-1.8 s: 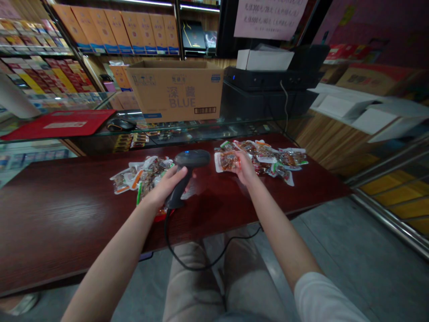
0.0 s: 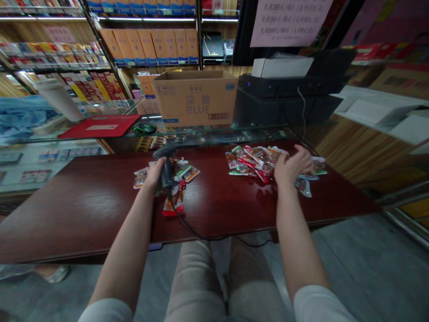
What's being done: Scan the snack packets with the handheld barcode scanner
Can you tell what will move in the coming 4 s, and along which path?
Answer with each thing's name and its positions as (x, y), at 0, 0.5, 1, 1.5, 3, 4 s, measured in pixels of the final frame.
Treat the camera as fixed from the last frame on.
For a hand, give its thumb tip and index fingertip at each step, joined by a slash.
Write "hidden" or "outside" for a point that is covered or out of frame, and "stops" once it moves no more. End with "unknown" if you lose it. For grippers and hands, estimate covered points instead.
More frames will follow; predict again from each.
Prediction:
black handheld barcode scanner: hidden hidden hidden (189, 171) (187, 170) (177, 166)
clear snack packet with orange edge: (191, 173) (191, 173) (218, 176) (237, 155) (277, 152) (276, 151)
clear snack packet with green edge: (182, 168) (182, 168) (182, 168) (182, 168) (182, 168) (214, 171)
right hand: (284, 154)/(291, 146) (223, 170)/(220, 163) (215, 182)/(216, 173) (232, 162)/(240, 156) (272, 154)/(278, 156) (223, 175)/(224, 170)

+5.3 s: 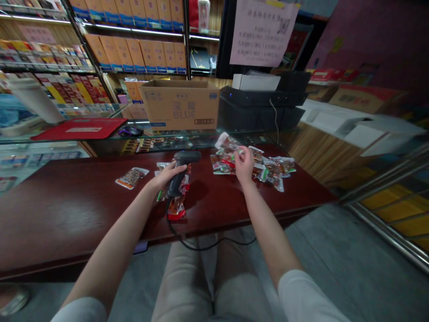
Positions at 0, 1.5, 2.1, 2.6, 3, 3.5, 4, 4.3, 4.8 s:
black handheld barcode scanner: (179, 172) (172, 168) (181, 178) (184, 181) (187, 184) (186, 184) (186, 181) (184, 178) (184, 178)
red snack packet: (178, 204) (201, 185) (219, 176) (219, 174) (223, 175) (240, 160) (259, 160) (259, 158) (267, 161)
left hand: (190, 166)/(188, 168) (173, 159)/(183, 167) (188, 169)/(192, 178) (193, 172)/(194, 182) (197, 177)/(197, 185) (195, 176)/(198, 180) (194, 175)/(196, 179) (190, 171)/(194, 179) (190, 169)/(195, 178)
right hand: (237, 153)/(237, 148) (210, 169)/(213, 171) (230, 161)/(229, 164) (232, 163)/(230, 165) (232, 163)/(229, 166) (251, 156)/(254, 155) (269, 158)/(267, 155) (266, 162)/(264, 157) (266, 163)/(265, 157)

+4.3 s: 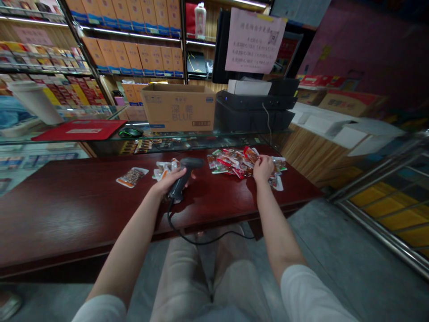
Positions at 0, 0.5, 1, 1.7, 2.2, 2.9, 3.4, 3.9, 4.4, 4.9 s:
black handheld barcode scanner: (182, 176) (182, 176) (171, 166) (176, 169) (180, 172) (183, 173) (183, 173) (177, 167) (163, 163) (162, 163)
red snack packet: (251, 157) (258, 159) (261, 162) stops
clear snack packet with orange edge: hidden hidden (184, 165) (197, 164) (211, 155) (212, 160) (212, 160) (247, 154) (252, 156) (252, 156)
left hand: (188, 169)/(192, 177) (188, 168)/(193, 176) (174, 157)/(183, 166) (179, 160)/(187, 167) (184, 163)/(190, 169) (189, 164)/(192, 173) (188, 164)/(191, 173) (179, 158)/(186, 161) (164, 153)/(171, 160) (163, 153)/(171, 158)
right hand: (259, 161)/(258, 157) (259, 162)/(258, 157) (209, 168)/(205, 165) (203, 166)/(207, 162) (212, 160)/(216, 158) (216, 159)/(220, 159) (216, 158)/(219, 157) (251, 154)/(252, 149) (218, 159)/(217, 155) (188, 166)/(191, 165)

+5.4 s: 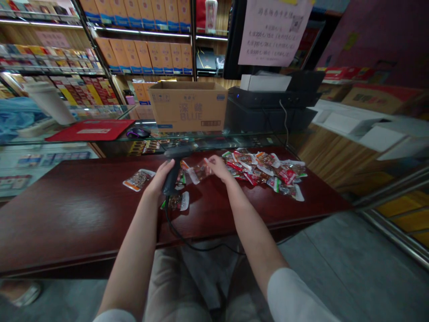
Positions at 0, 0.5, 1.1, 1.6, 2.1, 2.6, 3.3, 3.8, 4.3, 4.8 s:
black handheld barcode scanner: (173, 170) (187, 175) (189, 175) (184, 171) (171, 169) (166, 169) (176, 172) (180, 173) (180, 173) (182, 177)
clear snack packet with orange edge: (199, 171) (214, 163) (216, 163) (257, 153) (258, 157) (255, 158) hidden hidden hidden hidden
clear snack packet with orange edge: (184, 167) (184, 167) (184, 167) (184, 167) (184, 167) (182, 167) (198, 179) (207, 166) stops
left hand: (176, 158)/(184, 166) (194, 166)/(196, 171) (196, 167)/(198, 176) (189, 162)/(192, 167) (175, 157)/(180, 165) (171, 158)/(176, 165) (182, 162)/(184, 168) (186, 164)/(188, 170) (185, 163)/(191, 173) (192, 166)/(193, 173)
right hand: (205, 161)/(208, 162) (220, 159)/(223, 157) (221, 160)/(221, 156) (266, 151)/(262, 151) (258, 156)/(259, 152) (186, 171)/(192, 169) (201, 178)/(206, 174) (209, 162)/(216, 159) (203, 169)/(210, 156) (204, 170)/(209, 159)

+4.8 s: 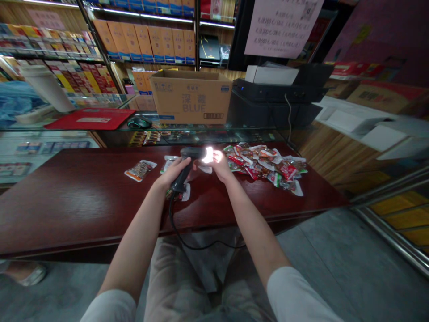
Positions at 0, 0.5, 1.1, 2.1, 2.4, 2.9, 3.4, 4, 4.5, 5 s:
black handheld barcode scanner: (184, 168) (183, 163) (170, 159) (162, 163) (164, 166) (194, 166) (197, 173) (200, 176) stops
clear snack packet with orange edge: (209, 159) (219, 152) (271, 151) (274, 152) stops
clear snack packet with green edge: (181, 192) (181, 192) (181, 192) (177, 191) (187, 179) (227, 154) (228, 152) (226, 161) (225, 164) (223, 169)
left hand: (194, 157)/(194, 165) (189, 154)/(192, 162) (171, 146)/(180, 156) (166, 152)/(172, 159) (168, 157)/(175, 165) (200, 157)/(203, 165) (203, 164)/(206, 171) (207, 167)/(209, 171) stops
right hand: (205, 163)/(210, 152) (220, 155)/(225, 143) (270, 150)/(271, 153) (180, 189)/(185, 185) (191, 181)/(194, 179) (230, 154)/(232, 149) (232, 155)/(235, 153) (232, 151)/(229, 156) (231, 155)/(232, 163) (225, 158)/(227, 165)

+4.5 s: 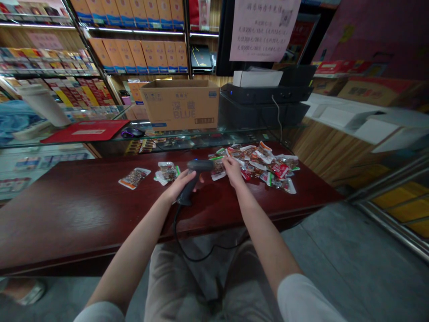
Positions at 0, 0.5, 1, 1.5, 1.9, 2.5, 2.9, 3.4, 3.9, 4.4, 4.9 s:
black handheld barcode scanner: (192, 180) (193, 180) (186, 173) (183, 172) (166, 167) (154, 172) (164, 176) (173, 181) (173, 180) (169, 175) (167, 175)
clear snack packet with green edge: (218, 167) (216, 172) (229, 156) (250, 150) hidden hidden hidden hidden hidden hidden hidden
clear snack packet with green edge: (166, 176) (166, 176) (166, 176) (166, 176) (166, 176) (165, 169) (196, 162) (193, 169) (192, 171) (224, 150) (245, 153)
left hand: (198, 171)/(201, 176) (198, 171)/(201, 178) (187, 163)/(196, 171) (185, 161)/(193, 169) (162, 155)/(177, 164) (152, 160)/(164, 171) (164, 165)/(176, 175) (176, 170)/(184, 181) (172, 168)/(184, 179) (166, 164)/(180, 175) (164, 164)/(179, 174)
right hand: (222, 157)/(224, 165) (217, 161)/(220, 168) (236, 145)/(235, 150) (252, 145)/(250, 142) (227, 152)/(227, 147) (182, 171)/(187, 170) (209, 163)/(214, 161) (198, 169)/(203, 168) (199, 170)/(206, 168) (237, 151)/(240, 138) (259, 151)/(254, 147)

